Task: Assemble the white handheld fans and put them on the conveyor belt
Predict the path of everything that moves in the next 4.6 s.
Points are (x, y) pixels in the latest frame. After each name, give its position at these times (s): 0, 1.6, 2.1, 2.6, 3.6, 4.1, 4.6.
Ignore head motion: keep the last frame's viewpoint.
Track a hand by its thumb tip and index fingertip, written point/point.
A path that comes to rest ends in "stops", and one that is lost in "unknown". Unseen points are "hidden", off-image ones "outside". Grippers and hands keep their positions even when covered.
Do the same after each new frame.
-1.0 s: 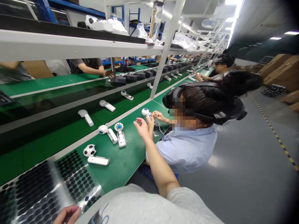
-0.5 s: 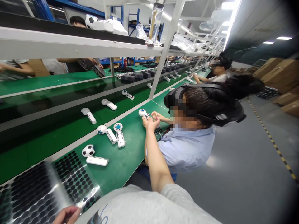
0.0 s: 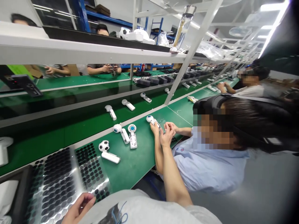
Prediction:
white charging cable: (164, 131) (151, 167) (153, 150) (163, 152) (147, 142) (148, 151) (153, 152)
white handheld fan: (128, 105) (128, 105) (139, 118) (139, 117) (141, 112) (144, 128) (140, 114)
left hand: (94, 196)/(95, 201) (127, 127)/(125, 126) (133, 118)/(133, 119) unknown
right hand: (161, 128)/(165, 124) (151, 150)/(147, 149) (155, 138)/(153, 139) (161, 139)/(159, 140) (139, 128)/(139, 132) (142, 138)/(142, 143) (151, 136)/(148, 139)

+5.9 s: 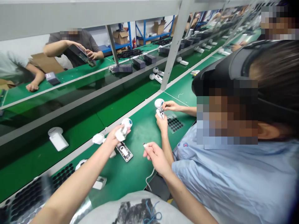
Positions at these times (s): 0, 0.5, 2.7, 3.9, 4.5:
white charging cable: (150, 175) (136, 192) (142, 176) (129, 193) (134, 194)
white handheld fan: (123, 130) (115, 149) (153, 110) stops
white handheld fan: (58, 139) (58, 139) (81, 119) (100, 159) (110, 161)
left hand: (126, 128)/(127, 125) (111, 148)/(120, 140) (89, 117)/(91, 118) (110, 145)/(120, 143) (119, 150)/(122, 151)
right hand: (145, 146)/(144, 149) (123, 157)/(125, 162) (136, 146)/(137, 151) (116, 160)/(119, 166) (122, 163)/(125, 168)

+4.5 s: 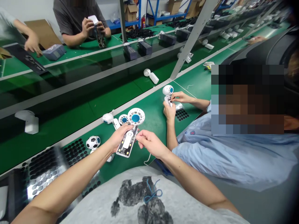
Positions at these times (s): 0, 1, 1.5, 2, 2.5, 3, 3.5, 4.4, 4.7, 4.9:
white charging cable: (147, 160) (156, 154) (153, 162) (151, 161) (149, 162) (150, 164) (155, 161) (144, 128) (139, 124) (146, 141)
white handheld fan: (130, 132) (145, 108) (169, 99) stops
white handheld fan: (123, 121) (123, 121) (129, 130) (128, 128) (129, 133) (134, 135) (135, 114) (137, 112) stops
white handheld fan: (29, 121) (29, 121) (29, 121) (29, 121) (29, 121) (29, 121) (29, 121) (73, 96) (80, 92) (83, 92)
left hand: (133, 126)/(134, 128) (142, 109)/(140, 105) (133, 135)/(133, 135) (129, 134)/(132, 133) (130, 139)/(133, 135) (134, 144)/(135, 140) (139, 117)/(139, 119) unknown
right hand: (136, 137)/(138, 141) (153, 134)/(150, 136) (136, 137)/(135, 137) (142, 134)/(139, 137) (138, 136)/(136, 142) (138, 138)/(137, 145) (148, 136)/(146, 135) (171, 96)/(170, 96) (145, 108)/(144, 109) (137, 127)/(137, 130)

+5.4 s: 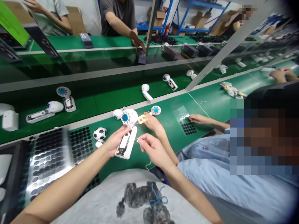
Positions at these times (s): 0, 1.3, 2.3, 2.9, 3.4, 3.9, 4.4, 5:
white charging cable: (148, 165) (154, 168) (164, 168) (164, 146) (160, 142) (158, 150) (160, 157) (156, 163)
white handheld fan: (128, 133) (151, 140) (150, 116) (188, 105) stops
white handheld fan: (67, 99) (67, 99) (67, 99) (67, 99) (108, 90) (139, 110) (144, 123) (141, 131)
left hand: (133, 128)/(134, 126) (143, 136)/(142, 127) (153, 116)/(150, 114) (111, 96)/(105, 96) (111, 91)/(111, 92) (138, 114)/(140, 116) (143, 123)/(142, 116) (143, 128)/(141, 126)
right hand: (140, 140)/(139, 144) (145, 145)/(145, 150) (161, 143)/(157, 146) (158, 131)/(155, 133) (155, 128)/(152, 131) (146, 121)/(145, 127) (147, 130)/(148, 136) (144, 137)/(143, 142)

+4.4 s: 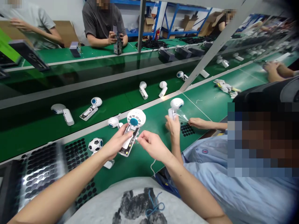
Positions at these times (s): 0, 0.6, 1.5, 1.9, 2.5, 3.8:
white charging cable: (152, 165) (149, 170) (160, 159) (155, 153) (152, 161) (156, 168)
white handheld fan: (131, 133) (132, 140) (150, 116) stops
white handheld fan: (91, 109) (91, 109) (91, 109) (111, 100) (123, 121) (141, 135)
left hand: (133, 131)/(133, 123) (135, 136)/(134, 133) (134, 107)/(131, 102) (115, 107)/(110, 104) (127, 118)/(131, 125) (145, 131)/(142, 133)
right hand: (138, 138)/(140, 143) (136, 145)/(136, 150) (155, 131)/(153, 134) (150, 128)/(148, 130) (139, 132)/(138, 137) (144, 140)/(142, 145)

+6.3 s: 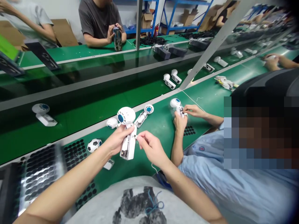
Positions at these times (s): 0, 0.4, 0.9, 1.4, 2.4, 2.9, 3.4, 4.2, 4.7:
white charging cable: (153, 166) (152, 175) (151, 177) (151, 177) (154, 175) (157, 138) (155, 157) (152, 174) (147, 175)
white handheld fan: (128, 133) (130, 139) (131, 143) (131, 150) (130, 120) (141, 114) stops
white handheld fan: (44, 114) (44, 114) (44, 114) (44, 114) (44, 114) (44, 114) (80, 90) (128, 138) (129, 145)
left hand: (136, 126)/(135, 126) (136, 131)/(137, 126) (140, 136)/(139, 128) (140, 144)/(138, 136) (138, 117)/(137, 116) (133, 106)/(126, 103) (96, 99)/(97, 100) (131, 133)/(134, 135) (133, 136)/(134, 141)
right hand: (138, 138)/(137, 143) (140, 144)/(140, 149) (141, 148)/(142, 153) (140, 154)/(143, 162) (150, 149)/(147, 155) (156, 137)/(153, 141) (152, 134)/(150, 139) (139, 140)/(137, 149) (137, 146)/(135, 154)

